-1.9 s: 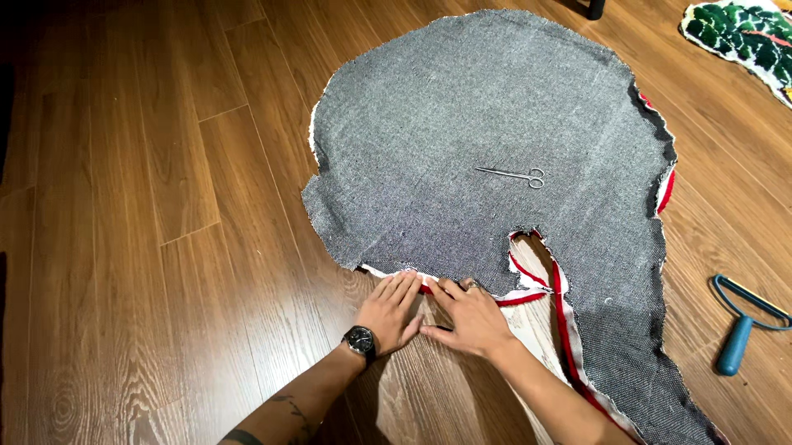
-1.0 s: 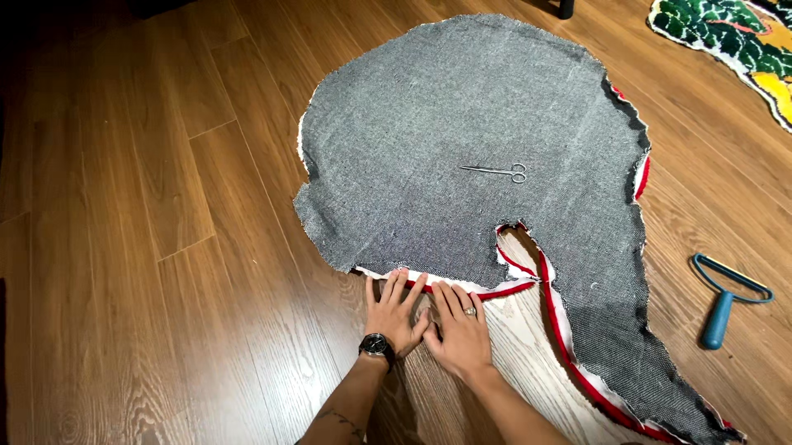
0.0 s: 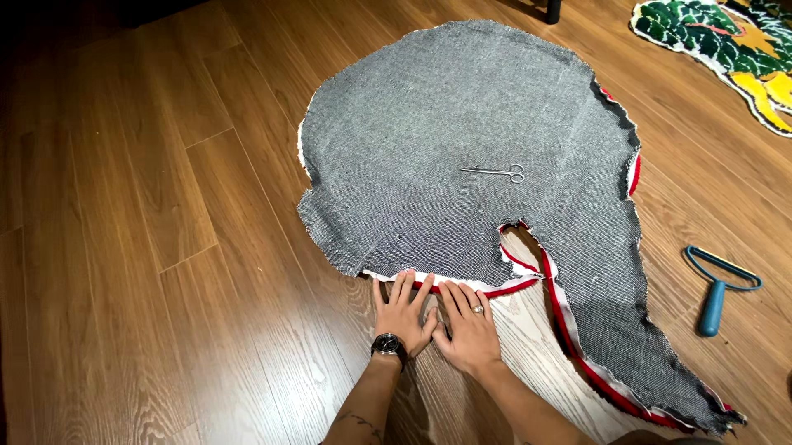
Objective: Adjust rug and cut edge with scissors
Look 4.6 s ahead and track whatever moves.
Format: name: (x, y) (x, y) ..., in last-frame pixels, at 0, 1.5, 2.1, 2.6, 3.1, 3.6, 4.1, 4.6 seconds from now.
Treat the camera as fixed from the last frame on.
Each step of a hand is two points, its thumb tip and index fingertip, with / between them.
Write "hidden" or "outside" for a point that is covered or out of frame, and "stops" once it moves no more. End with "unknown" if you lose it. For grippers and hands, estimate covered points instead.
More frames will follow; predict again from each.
grey-backed rug with red and white edge: (479, 171) (494, 211) (494, 225) stops
left hand: (435, 307)/(433, 273) (501, 391)/(479, 342) (447, 361)/(462, 332) (460, 352)/(453, 354) (460, 346)/(456, 334) (458, 346)/(457, 334) (451, 365)/(443, 338) (441, 352)/(432, 339)
right hand: (436, 324)/(440, 285) (494, 395)/(483, 350) (501, 413)/(491, 363) (489, 409)/(486, 357) (477, 404)/(480, 360) (472, 408)/(475, 362) (466, 408)/(469, 361) (465, 418)/(462, 367)

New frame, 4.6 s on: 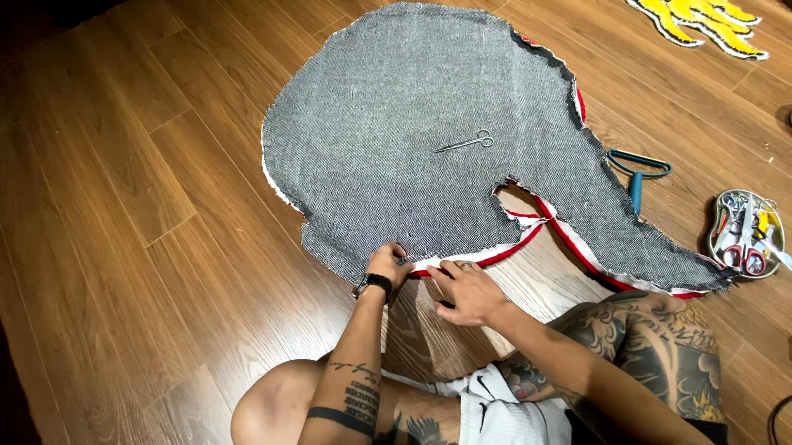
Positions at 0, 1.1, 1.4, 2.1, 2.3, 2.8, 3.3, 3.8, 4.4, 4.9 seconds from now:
left hand: (412, 267)/(403, 258) (405, 262)/(399, 254) (403, 261)/(398, 252) (405, 263)/(397, 250) (404, 264)/(394, 251) (392, 294)/(391, 259) (393, 278)/(394, 259) (389, 265)/(387, 255) stops
right hand: (436, 307)/(430, 271) (431, 307)/(422, 271) (424, 307)/(422, 272) (419, 311)/(420, 269) (417, 311)/(415, 269) (408, 313)/(412, 271) (406, 308)/(410, 268) (403, 312)/(402, 272) (406, 272)/(408, 277) (405, 267)/(402, 267)

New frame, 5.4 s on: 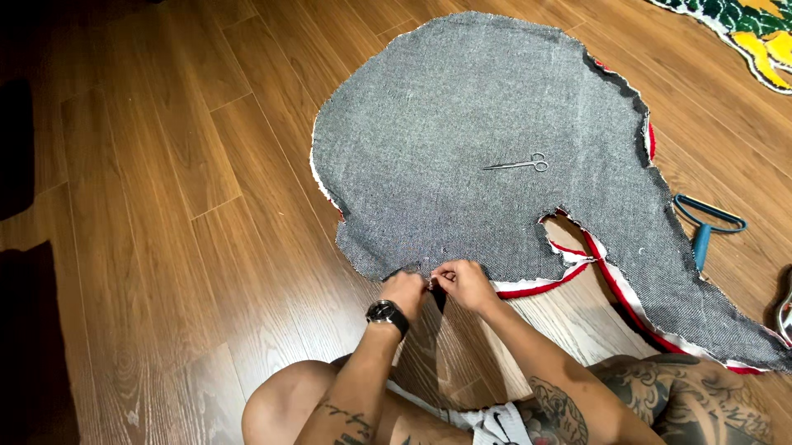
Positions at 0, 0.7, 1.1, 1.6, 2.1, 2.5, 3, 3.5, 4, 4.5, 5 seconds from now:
left hand: (425, 298)/(420, 293) (419, 289)/(420, 286) (422, 277)/(423, 276) (421, 282)/(421, 275) (417, 284)/(422, 276) (421, 282)/(423, 276) (422, 278)/(423, 277) (423, 281)/(422, 273) (422, 286)/(415, 247) (425, 282)/(420, 275) (423, 279)/(422, 277)

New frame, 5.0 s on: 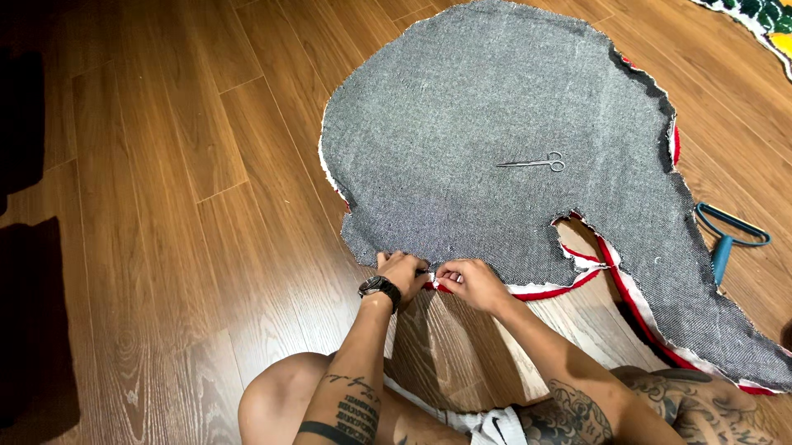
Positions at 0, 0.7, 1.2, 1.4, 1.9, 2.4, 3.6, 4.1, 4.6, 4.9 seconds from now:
left hand: (430, 277)/(429, 274) (425, 269)/(424, 264) (425, 275)/(425, 266) (425, 274)/(426, 269) (427, 276)/(428, 274) (423, 273)/(421, 261) (424, 274)/(411, 261) (424, 274)/(412, 261) (416, 274)/(414, 259) (411, 269)/(408, 257)

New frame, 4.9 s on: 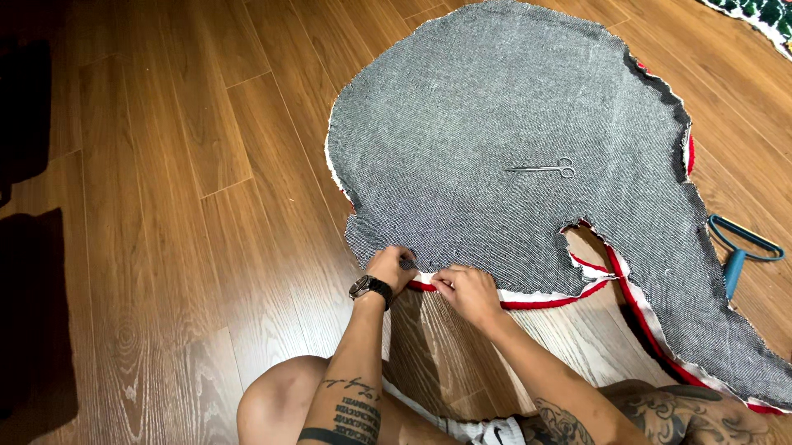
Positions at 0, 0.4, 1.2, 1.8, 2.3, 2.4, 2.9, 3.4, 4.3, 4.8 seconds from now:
left hand: (415, 274)/(412, 262) (416, 274)/(412, 262) (399, 272)/(400, 257) (401, 269)/(399, 255) (402, 267)/(400, 253) (401, 268)/(397, 253) (411, 282)/(414, 279) (419, 281)/(415, 279) (380, 271)/(382, 242) (382, 261)/(377, 253)
right hand: (438, 287)/(435, 283) (435, 287)/(431, 285) (423, 285)/(419, 283) (423, 286)/(420, 287) (418, 282)/(415, 281) (418, 282)/(414, 281) (421, 278)/(418, 278) (428, 267)/(418, 264) (415, 277)/(409, 274) (412, 278)/(410, 274)

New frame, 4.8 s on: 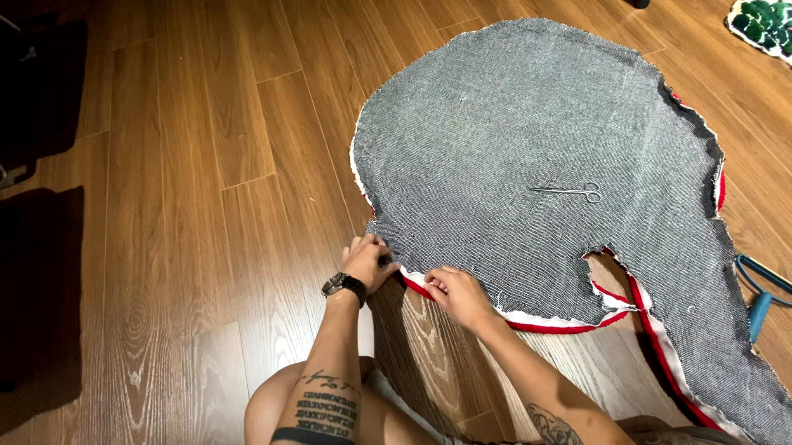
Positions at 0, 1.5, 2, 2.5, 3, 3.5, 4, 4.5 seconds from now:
left hand: (399, 269)/(393, 259) (393, 267)/(395, 256) (402, 259)/(397, 257) (405, 262)/(404, 256) (416, 283)/(412, 279) (417, 274)/(415, 277) (412, 275)/(414, 274) (417, 282)/(414, 278)
right hand: (428, 289)/(426, 285) (427, 289)/(415, 278) (425, 286)/(406, 270) (422, 289)/(414, 286) (429, 297)/(422, 271) (429, 294)/(430, 291) (436, 299)/(432, 282) (449, 266)/(439, 267)

